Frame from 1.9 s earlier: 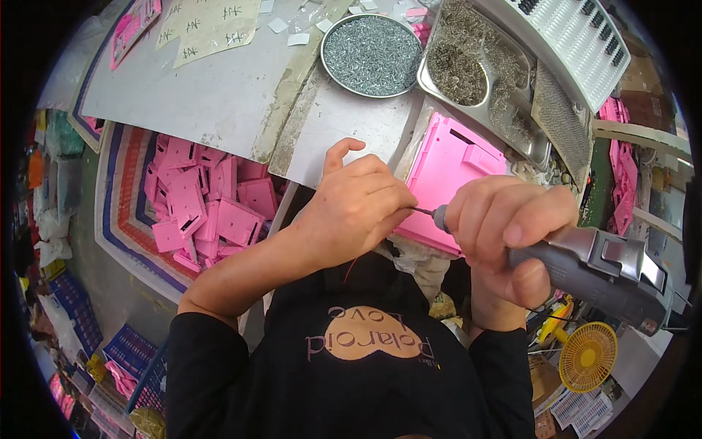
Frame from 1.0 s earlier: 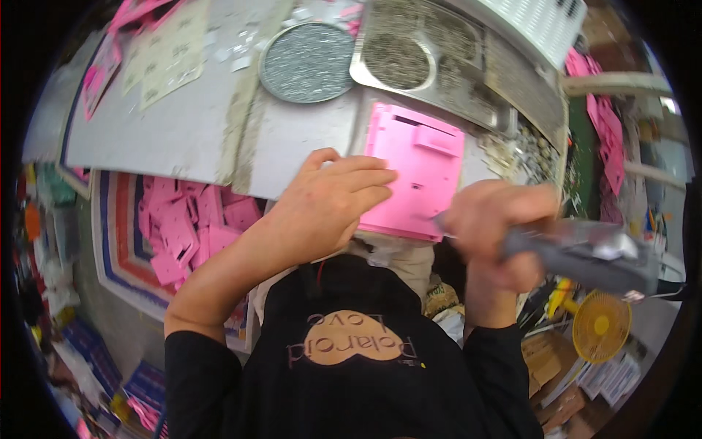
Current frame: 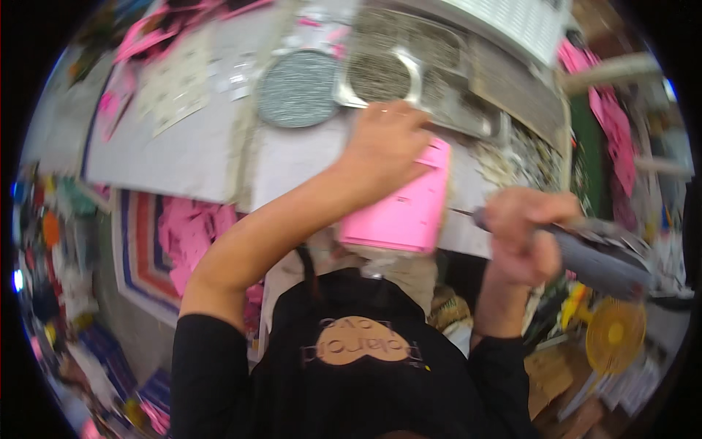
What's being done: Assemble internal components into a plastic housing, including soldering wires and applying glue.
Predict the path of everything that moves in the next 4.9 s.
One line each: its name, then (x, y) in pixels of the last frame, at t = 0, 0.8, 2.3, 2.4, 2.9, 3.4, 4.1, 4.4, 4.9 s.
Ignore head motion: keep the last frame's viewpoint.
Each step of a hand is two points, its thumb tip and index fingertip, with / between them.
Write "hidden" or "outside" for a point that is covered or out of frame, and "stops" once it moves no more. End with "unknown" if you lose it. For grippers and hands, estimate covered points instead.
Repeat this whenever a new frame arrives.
closed pink plastic housing: (397, 195) (270, 188) (269, 152) (173, 197) hidden hidden hidden hidden hidden
grey electric screwdriver: (576, 250) (605, 206) (621, 252) (630, 240) (608, 191) (611, 170) (602, 134) (596, 117) (586, 92)
open pink housing with circuit board: hidden hidden hidden hidden outside outside (412, 176) (391, 186) (390, 193)
left hand: (423, 164)/(422, 140) (240, 160)/(233, 129) (212, 133)/(194, 102) (143, 196)/(135, 188) (122, 154)/(109, 157) outside (409, 144)/(468, 99) (376, 253)/(392, 238) (393, 248)/(398, 230)
right hand: (534, 242)/(537, 213) (584, 202)/(570, 169) (614, 240)/(614, 201) (619, 224)/(616, 193) (584, 169)/(581, 151) (598, 173)/(625, 150) (452, 171)/(430, 155) (433, 189)/(448, 169) (431, 223)/(434, 219)

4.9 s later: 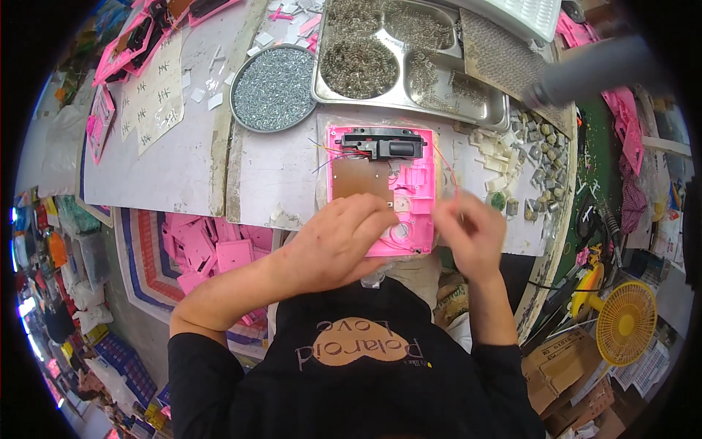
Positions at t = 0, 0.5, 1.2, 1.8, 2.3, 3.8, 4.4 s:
left hand: (388, 251)/(391, 232) (341, 267)/(352, 253) (340, 262)/(337, 251) (338, 264)/(336, 255) (338, 258)/(334, 250) (332, 261)/(329, 247) (446, 89)/(442, 85)
right hand: (428, 220)/(431, 216) (382, 254)/(375, 230) (375, 256)/(381, 243) outside (598, 16)/(603, 13) (491, 176)/(493, 170) (511, 188)/(517, 179)

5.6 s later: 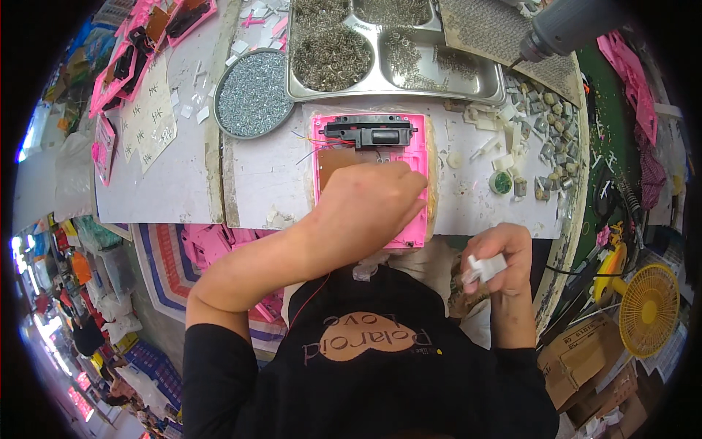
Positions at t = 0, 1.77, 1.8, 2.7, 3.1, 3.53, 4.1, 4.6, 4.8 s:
white plastic bracket: (485, 267) (400, 200) (402, 199) stops
small grey motor: hidden (552, 166) (552, 166) (496, 230) (502, 225) (533, 203) (502, 182) (437, 228) (425, 220)
left hand: (416, 203)/(416, 188) (375, 221)/(381, 213) (375, 221)/(379, 213) (484, 149)/(470, 140) (453, 39)/(445, 33) (456, 17)/(441, 12) (398, 236)/(408, 224) (407, 241)/(407, 205) (405, 241)/(404, 201)
right hand: (486, 292)/(474, 251) (520, 168)/(530, 156) (541, 159)/(552, 153) (500, 248)/(502, 205) (502, 243)/(502, 201) (528, 222)/(535, 183) (511, 193)/(505, 169) (434, 250)/(429, 201) (426, 243)/(415, 197)

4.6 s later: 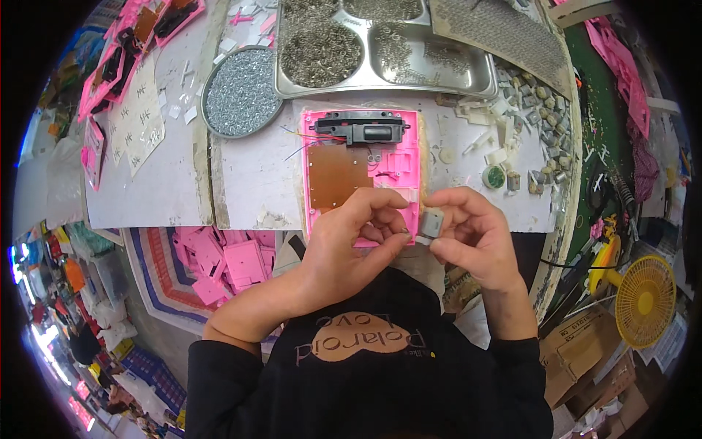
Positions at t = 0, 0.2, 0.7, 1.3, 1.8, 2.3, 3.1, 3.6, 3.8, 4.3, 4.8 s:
small grey motor: (431, 224) (419, 216) (419, 220) (412, 246) (407, 237) (413, 165) hidden hidden hidden hidden (392, 165)
left hand: (401, 238)/(401, 201) (399, 238)/(397, 197) (401, 245)/(398, 205) (390, 247)/(390, 234) (383, 240)/(390, 230) (336, 187)/(334, 181) (342, 188)/(338, 181) (325, 199)/(332, 179) (323, 197)/(332, 181) (342, 206)/(342, 183) (368, 163)/(381, 146)
right hand: (429, 247)/(423, 197) (421, 240)/(408, 193) (416, 241)/(410, 197) (412, 254)/(413, 235) (418, 249)/(417, 231) (413, 178)/(422, 152) (368, 158)/(354, 147) (350, 156)/(334, 152) (344, 153)/(332, 148) (386, 176)/(386, 169) (404, 168)/(404, 158)

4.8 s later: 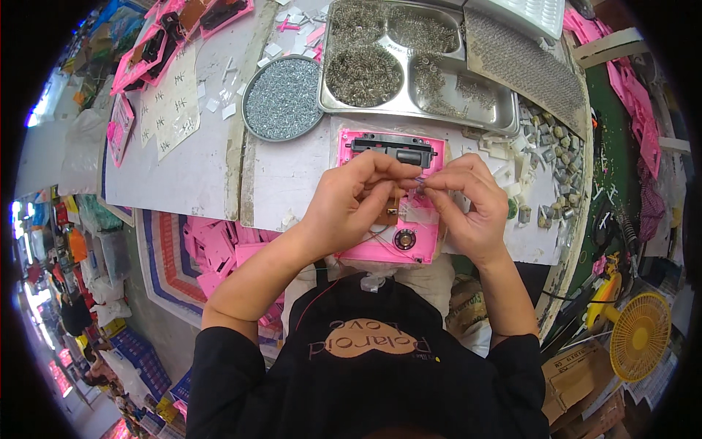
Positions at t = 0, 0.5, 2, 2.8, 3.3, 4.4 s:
left hand: (396, 183)/(410, 169) (392, 198)/(411, 183) (413, 197)/(415, 190) stops
right hand: (428, 192)/(430, 182) (430, 195)/(433, 185) (490, 268)/(500, 251) (475, 262)/(488, 247) (477, 262)/(490, 247) (489, 263)/(504, 247)

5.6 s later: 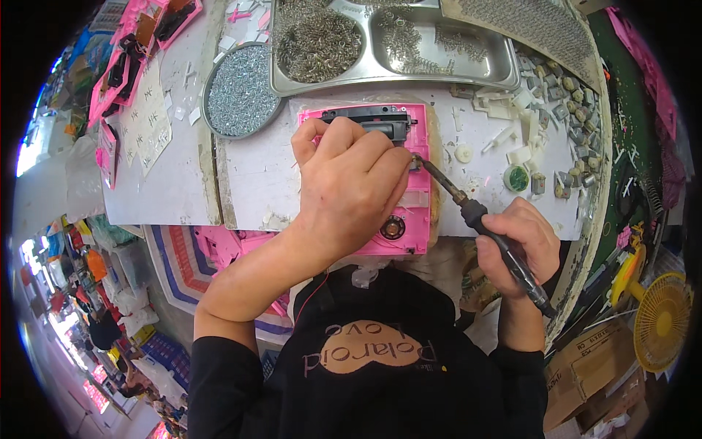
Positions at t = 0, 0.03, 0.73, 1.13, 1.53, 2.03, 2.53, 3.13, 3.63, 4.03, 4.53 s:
black soldering iron: (490, 234) (490, 234) (494, 237) (491, 233) (497, 233) (498, 234) (507, 232) (491, 183) (407, 125) (405, 134) (404, 130)
left hand: (396, 164)/(403, 157) (396, 164)/(402, 157) (399, 163)/(404, 156) (401, 162)/(404, 157) (400, 163)/(402, 158) (400, 163)/(404, 158) (341, 155)/(329, 126) (366, 152)/(365, 150) (363, 156)/(360, 148) (358, 156)/(353, 148) (356, 158)/(353, 151)
right hand: (475, 234)/(491, 214) (474, 234)/(490, 214) (478, 237)/(495, 216) (474, 234)/(491, 214) (483, 234)/(498, 214) (484, 235)/(500, 216) (494, 234)/(511, 214) (462, 207)/(488, 149) (378, 153)/(371, 82) (377, 145)/(361, 87) (381, 143)/(362, 91)

